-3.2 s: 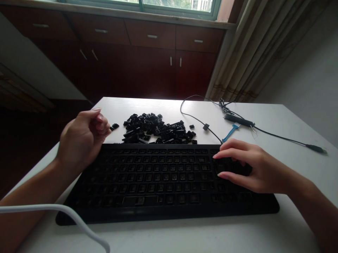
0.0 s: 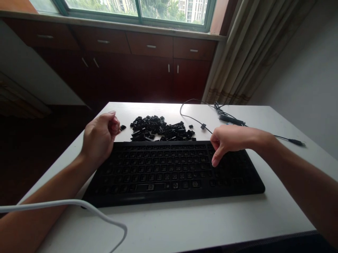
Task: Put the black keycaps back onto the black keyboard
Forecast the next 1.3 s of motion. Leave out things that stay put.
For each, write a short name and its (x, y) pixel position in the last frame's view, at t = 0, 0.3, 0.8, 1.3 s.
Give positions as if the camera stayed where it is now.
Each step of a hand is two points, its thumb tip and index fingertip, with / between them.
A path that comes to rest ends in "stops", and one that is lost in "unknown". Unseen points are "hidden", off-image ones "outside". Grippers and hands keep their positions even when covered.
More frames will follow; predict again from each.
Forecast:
right hand: (213, 167)/(222, 153) (212, 167)/(221, 150) (216, 164)/(217, 149) (189, 149)/(189, 151)

